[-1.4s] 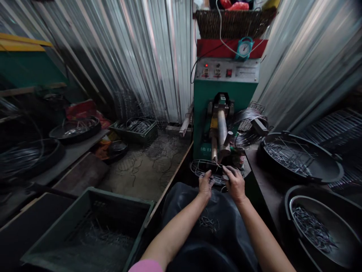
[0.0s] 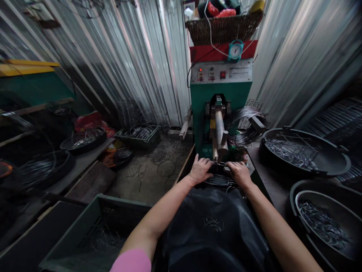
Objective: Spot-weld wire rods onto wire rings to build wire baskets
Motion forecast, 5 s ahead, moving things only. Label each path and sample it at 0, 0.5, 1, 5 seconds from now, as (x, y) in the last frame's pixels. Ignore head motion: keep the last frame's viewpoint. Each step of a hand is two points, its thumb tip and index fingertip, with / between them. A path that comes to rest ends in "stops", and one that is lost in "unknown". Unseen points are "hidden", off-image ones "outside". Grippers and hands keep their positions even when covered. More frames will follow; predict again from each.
right hand: (230, 168)/(226, 166) (228, 167)/(225, 167) (230, 170)/(225, 168) (233, 221)/(237, 213)

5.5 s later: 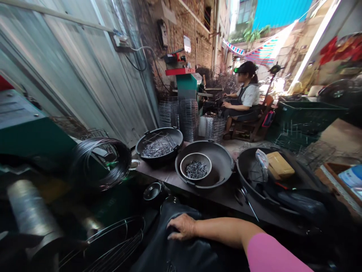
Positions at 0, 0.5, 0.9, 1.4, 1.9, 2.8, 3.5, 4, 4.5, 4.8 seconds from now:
round wire basket: (105, 246) (105, 246) (105, 246) (105, 246) (105, 246) (94, 269) outside outside outside outside
right hand: (169, 241)/(167, 228) (174, 237)/(171, 227) outside/(183, 270) outside (166, 235)/(166, 229) (167, 227)/(168, 224) outside outside/(149, 266) outside outside

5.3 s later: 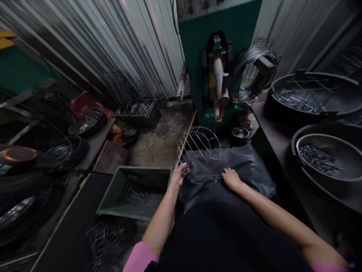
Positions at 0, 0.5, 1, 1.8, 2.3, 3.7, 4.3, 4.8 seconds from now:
round wire basket: (199, 152) (195, 151) (190, 148) stops
short wire rods: hidden hidden hidden (234, 167) (226, 166) stops
right hand: (224, 176)/(223, 177) (227, 178)/(227, 175) (225, 174)/(221, 172) (236, 168)/(235, 170) (229, 168)/(227, 170) stops

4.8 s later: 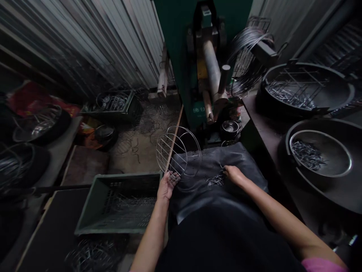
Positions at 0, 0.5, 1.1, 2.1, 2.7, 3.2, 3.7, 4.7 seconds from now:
round wire basket: (179, 156) (179, 154) (180, 154) (180, 154) (202, 141) (201, 134) (209, 144) (204, 143)
short wire rods: (222, 168) (218, 169) hidden (245, 163) (249, 165) (252, 167) (251, 167) (247, 166)
left hand: (170, 172)/(172, 173) (170, 171)/(172, 172) (170, 171)/(171, 172) (172, 174)/(171, 173) (183, 152)/(173, 141) (189, 142)/(180, 139) (193, 148)/(185, 147) (188, 148)/(181, 149)
right hand: (225, 172)/(224, 173) (221, 175)/(219, 177) (221, 178)/(219, 177) (245, 166)/(243, 166) (249, 167)/(250, 168) (250, 167)/(250, 169) (248, 175)/(242, 174) (246, 165)/(246, 164)

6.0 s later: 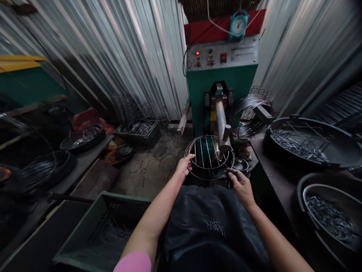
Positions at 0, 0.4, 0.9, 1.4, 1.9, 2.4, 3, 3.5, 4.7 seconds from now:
short wire rods: (227, 169) (228, 163) (221, 167) (221, 165) (222, 163) (221, 162) hidden hidden (231, 167)
right hand: (231, 172)/(228, 169) (228, 166)/(226, 164) (219, 168)/(219, 168) (219, 167)/(219, 168) (220, 166)/(219, 166) (219, 163)/(219, 165) (245, 202)/(241, 203) (250, 210)/(250, 214) (234, 171)/(231, 169)

